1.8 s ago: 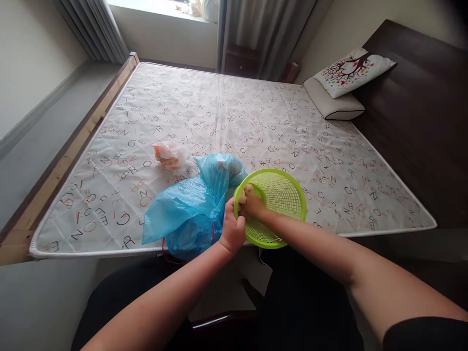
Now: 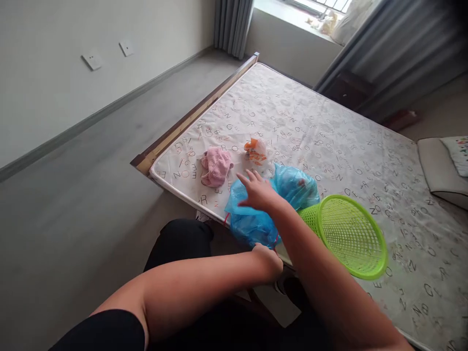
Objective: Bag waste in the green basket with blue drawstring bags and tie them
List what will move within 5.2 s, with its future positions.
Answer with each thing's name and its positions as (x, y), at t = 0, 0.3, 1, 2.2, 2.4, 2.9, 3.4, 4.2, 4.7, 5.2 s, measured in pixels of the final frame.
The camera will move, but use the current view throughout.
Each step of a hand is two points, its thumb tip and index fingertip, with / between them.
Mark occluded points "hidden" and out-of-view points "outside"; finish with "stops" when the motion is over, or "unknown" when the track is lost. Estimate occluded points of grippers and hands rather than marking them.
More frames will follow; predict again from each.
blue drawstring bag: hidden (262, 211) (340, 230) outside outside (358, 232) (350, 249) (342, 236) (326, 239) (333, 241)
green mesh basket: (345, 234) (345, 234) (345, 234) (345, 234) (345, 234) (345, 234) (345, 234) (345, 234) (336, 242) (330, 239)
right hand: (239, 203)/(235, 173) (280, 187)/(273, 182) outside/(450, 184) unknown

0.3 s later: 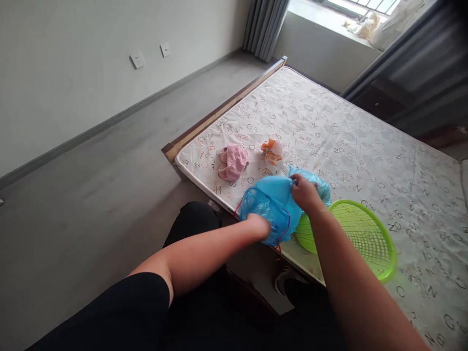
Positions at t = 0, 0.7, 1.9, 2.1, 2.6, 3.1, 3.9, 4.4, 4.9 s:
blue drawstring bag: (272, 205) (342, 221) outside outside (366, 237) (355, 252) (349, 240) (332, 241) (338, 242)
green mesh basket: (352, 239) (352, 239) (352, 239) (352, 239) (352, 239) (352, 239) (352, 239) (342, 244) (336, 240)
right hand: (292, 185)/(285, 180) outside/(457, 191) unknown

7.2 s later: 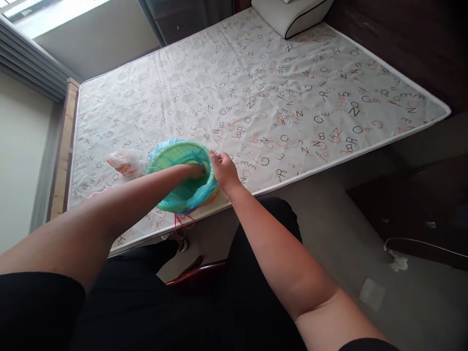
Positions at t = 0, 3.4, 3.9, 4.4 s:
blue drawstring bag: (183, 177) (188, 182) (188, 186) (180, 196)
green mesh basket: (181, 176) (187, 180) (188, 184) hidden
crumpled white and orange plastic wrapper: (127, 164) (203, 187) (197, 190) (192, 194)
right hand: (211, 152)/(217, 162) (213, 165)/(215, 168) (207, 169)/(212, 169) unknown

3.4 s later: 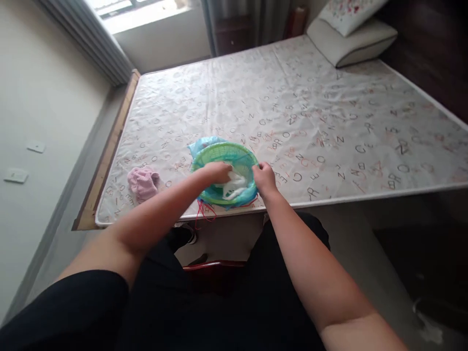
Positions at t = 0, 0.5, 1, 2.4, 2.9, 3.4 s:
blue drawstring bag: (225, 177) (225, 180) (215, 188) (208, 199) stops
green mesh basket: (225, 175) (225, 179) hidden hidden (211, 193) (210, 196)
crumpled white and orange plastic wrapper: (234, 185) (227, 188) (220, 192) (209, 202) (213, 201) (213, 201)

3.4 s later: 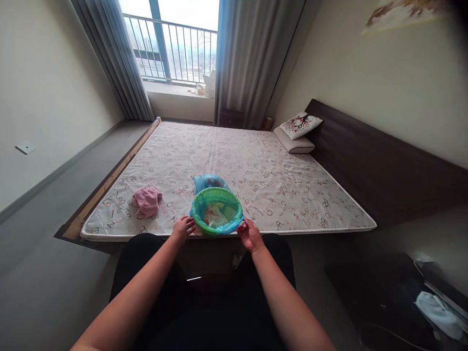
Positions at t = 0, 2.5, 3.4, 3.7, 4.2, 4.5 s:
right hand: (243, 218)/(246, 219) (226, 216)/(222, 208) (241, 218)/(243, 211) (243, 218)/(246, 210) (242, 214)/(243, 208) (240, 215)/(239, 206)

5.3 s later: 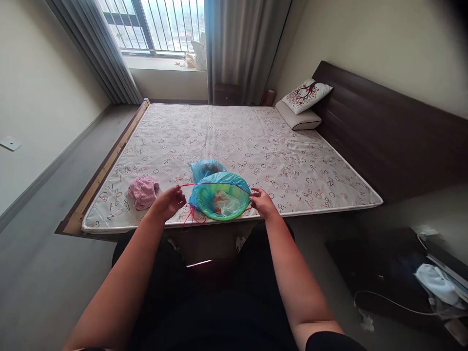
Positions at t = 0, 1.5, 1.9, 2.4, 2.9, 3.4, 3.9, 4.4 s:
blue drawstring bag: (221, 197) (229, 204) (230, 204) (229, 206) (231, 201) (225, 203) stops
left hand: (179, 186)/(181, 191) (228, 185)/(229, 178) (222, 189)/(232, 183) (242, 191)/(237, 194) (223, 182)/(222, 186) (211, 178)/(209, 183) (219, 185)/(214, 188) (216, 192)/(215, 194)
right hand: (249, 199)/(250, 190) (233, 167)/(233, 164) (236, 166)/(237, 161) (221, 172)/(218, 166) (244, 171)/(243, 167) (217, 194)/(215, 198) (216, 189)/(221, 182) (218, 194)/(219, 194)

